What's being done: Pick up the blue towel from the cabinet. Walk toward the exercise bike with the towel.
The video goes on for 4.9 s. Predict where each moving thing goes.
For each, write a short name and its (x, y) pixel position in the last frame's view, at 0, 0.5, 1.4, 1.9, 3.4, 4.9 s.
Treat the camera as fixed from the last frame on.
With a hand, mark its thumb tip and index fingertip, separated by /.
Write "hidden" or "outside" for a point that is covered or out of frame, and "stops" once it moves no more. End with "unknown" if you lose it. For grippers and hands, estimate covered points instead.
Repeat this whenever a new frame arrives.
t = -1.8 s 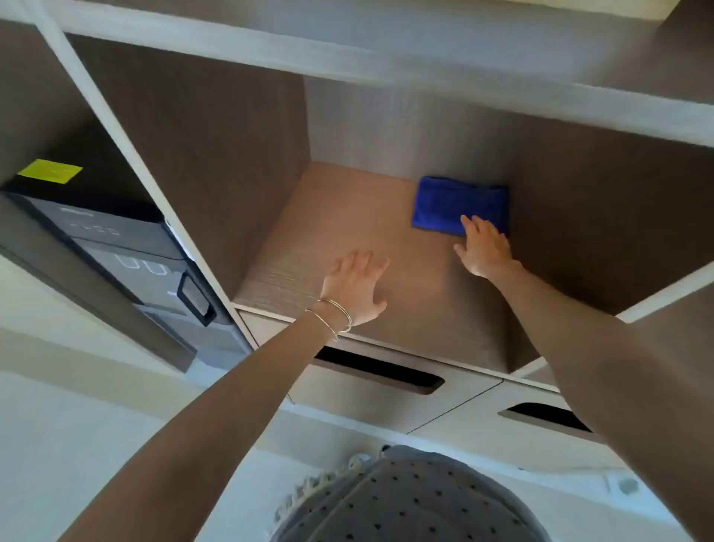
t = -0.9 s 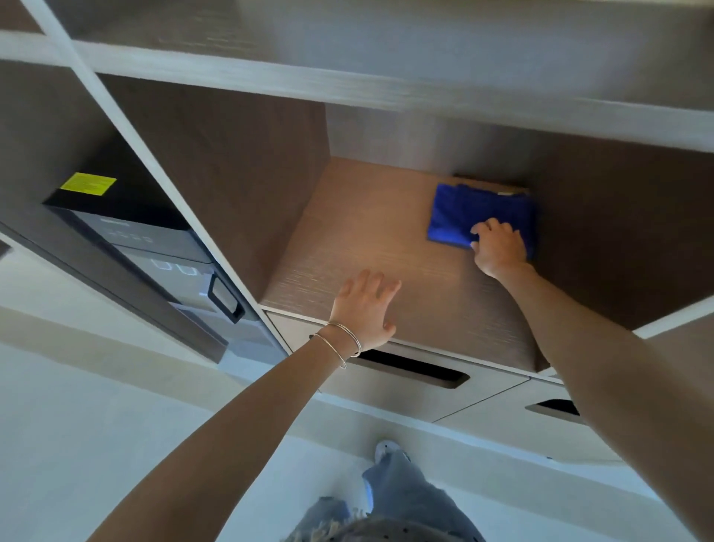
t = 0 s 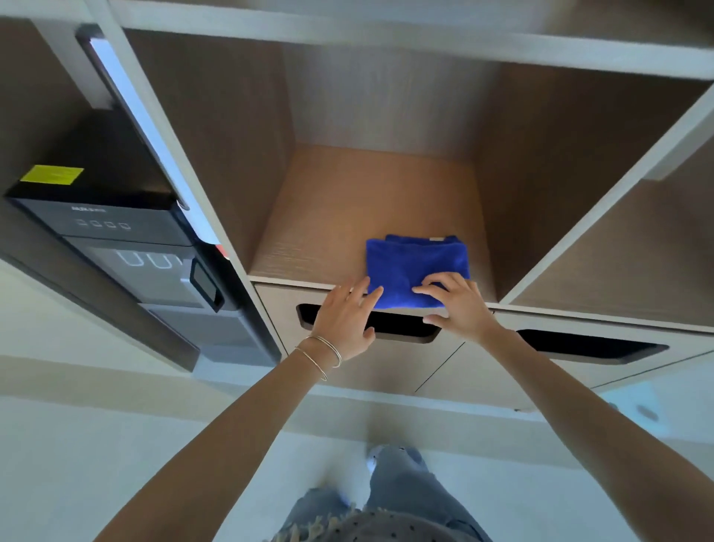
blue towel: (416, 269) (400, 257) outside hidden hidden hidden
left hand: (372, 323)/(378, 282) (376, 311)/(371, 275) outside unknown
right hand: (427, 317)/(417, 288) (403, 290)/(396, 277) outside unknown

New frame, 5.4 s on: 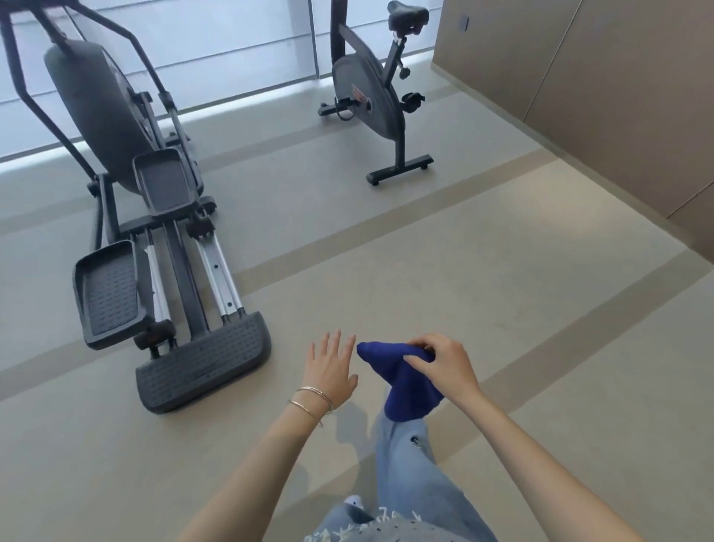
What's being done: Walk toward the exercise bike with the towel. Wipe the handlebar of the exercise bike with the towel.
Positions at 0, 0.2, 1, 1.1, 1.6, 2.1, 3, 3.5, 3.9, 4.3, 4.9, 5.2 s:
blue towel: (404, 377) (403, 309) (375, 135) (365, 114) (345, 69) (347, 9) outside outside outside outside outside outside
left hand: (356, 370)/(350, 330) (361, 306)/(353, 272) (347, 147)/(341, 125) (339, 127)/(335, 106) (319, 85)/(319, 67) (325, 29)/(322, 14) outside outside outside outside outside outside
right hand: (411, 357)/(406, 351) (407, 296)/(402, 289) (377, 124)/(375, 117) (367, 105)/(367, 101) (347, 60)/(346, 52) (349, 8)/outside outside outside outside outside outside outside

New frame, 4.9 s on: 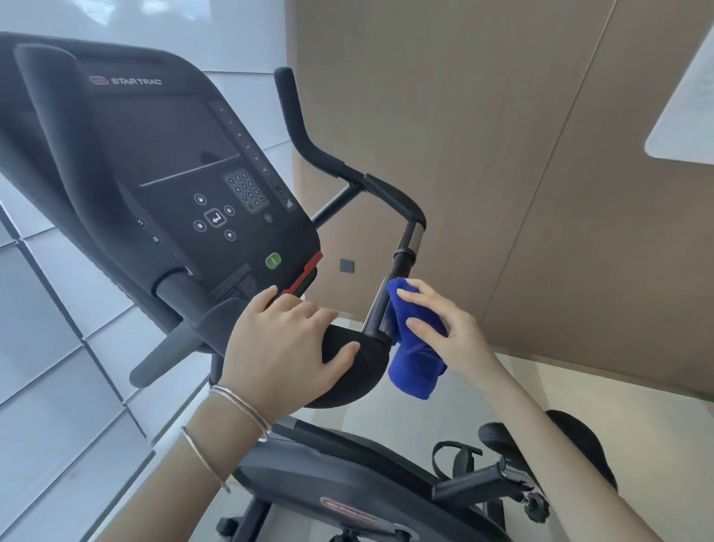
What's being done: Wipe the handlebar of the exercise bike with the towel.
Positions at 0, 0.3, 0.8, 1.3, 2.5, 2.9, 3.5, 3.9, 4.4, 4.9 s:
blue towel: (413, 341) (411, 324) (411, 319) (410, 323) (407, 303) (406, 324) (409, 331) (413, 365) (402, 332) (409, 327)
left hand: (355, 335)/(334, 328) (354, 333)/(333, 330) (351, 338)/(325, 345) (349, 346)/(323, 340) (347, 343)/(316, 342) (357, 332)/(333, 338) (385, 332)/(341, 342) (368, 327)/(340, 337) stops
right hand: (409, 322)/(396, 293) (409, 305)/(394, 272) (399, 299)/(396, 273) (393, 316)/(380, 285) (388, 286)/(375, 275) (398, 337)/(380, 292) (402, 348)/(400, 299) (403, 383)/(402, 342) (384, 325)/(405, 298) (392, 319)/(410, 295)

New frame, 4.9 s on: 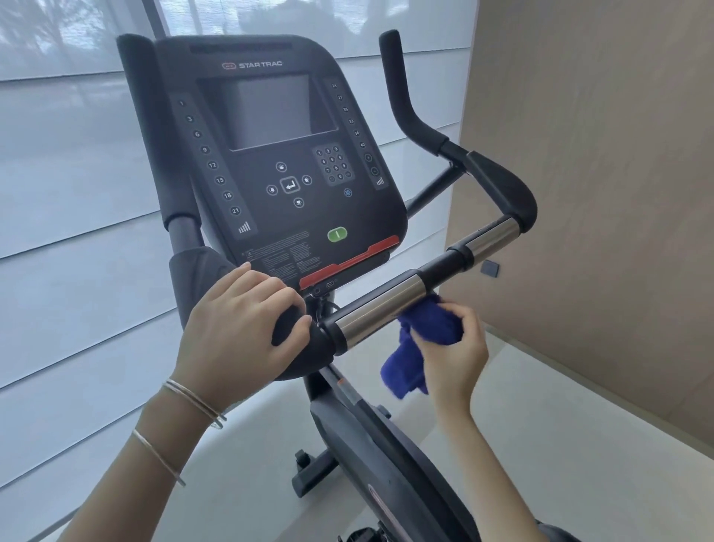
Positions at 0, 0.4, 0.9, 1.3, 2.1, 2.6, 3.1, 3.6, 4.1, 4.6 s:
blue towel: (419, 341) (436, 315) (415, 310) (412, 316) (499, 260) (487, 261) (490, 307) (487, 294) (474, 306) (501, 298)
left hand: (305, 310)/(296, 321) (295, 305)/(286, 311) (293, 310)/(276, 323) (334, 327)/(302, 333) (355, 308)/(322, 322) (363, 306)/(329, 321) (359, 308)/(326, 323) (361, 309)/(329, 321) (362, 301)/(327, 328) (359, 306)/(326, 329)
right hand: (404, 325)/(432, 302) (428, 311)/(443, 272) (413, 303)/(416, 268) (404, 322)/(414, 283) (499, 261)/(499, 234) (483, 265)/(491, 233) (479, 300)/(485, 273) (478, 275)/(490, 261) (463, 282)/(473, 267) (496, 285)/(509, 264)

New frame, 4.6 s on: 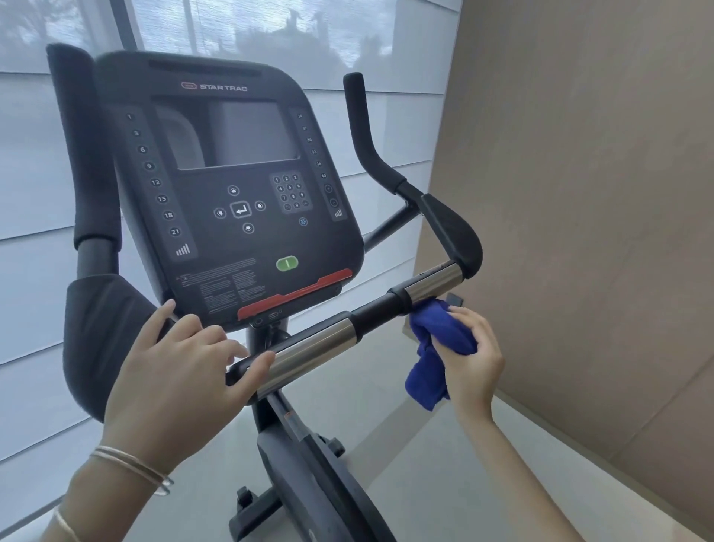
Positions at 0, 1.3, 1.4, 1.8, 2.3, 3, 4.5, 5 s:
blue towel: (436, 346) (367, 353) (323, 368) (281, 380) (243, 385) (356, 309) (385, 300) (387, 296)
left hand: (272, 353)/(245, 372) (208, 347)/(224, 348) (181, 336)/(197, 341) (138, 335)/(181, 335) (112, 307)/(175, 309) (125, 227)/(160, 239) (131, 241)/(151, 253) (292, 182)/(315, 169)
right hand: (432, 333)/(446, 312) (364, 349)/(361, 312) (316, 375)/(310, 331) (282, 374)/(277, 325) (245, 370)/(248, 327) (348, 303)/(360, 287) (377, 293)/(375, 289) (377, 292)/(376, 280)

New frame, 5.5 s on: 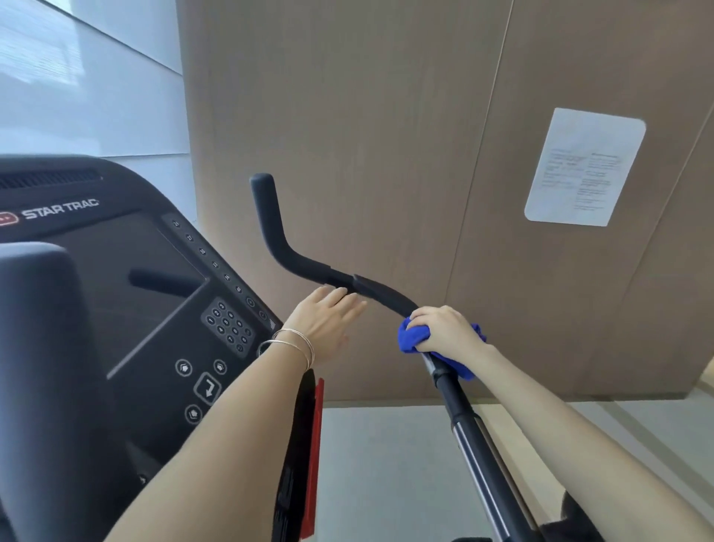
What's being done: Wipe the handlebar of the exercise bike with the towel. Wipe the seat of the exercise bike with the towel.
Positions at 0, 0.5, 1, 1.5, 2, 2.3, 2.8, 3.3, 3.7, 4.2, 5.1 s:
blue towel: (433, 342) (430, 342) (428, 343) (438, 365) (472, 444) (496, 491) outside outside outside outside outside
left hand: (353, 331)/(368, 294) (373, 321)/(390, 286) (366, 319)/(375, 275) (371, 322)/(379, 271) (381, 303)/(388, 256) (405, 306)/(412, 255) (506, 333)/(521, 255) (456, 533)/(468, 402) outside outside outside/(542, 524)
right hand: (419, 339)/(412, 337) (418, 341)/(411, 335) (415, 345)/(410, 339) (425, 362)/(419, 359) (456, 449)/(448, 440) (490, 496)/(469, 482) outside outside outside outside outside

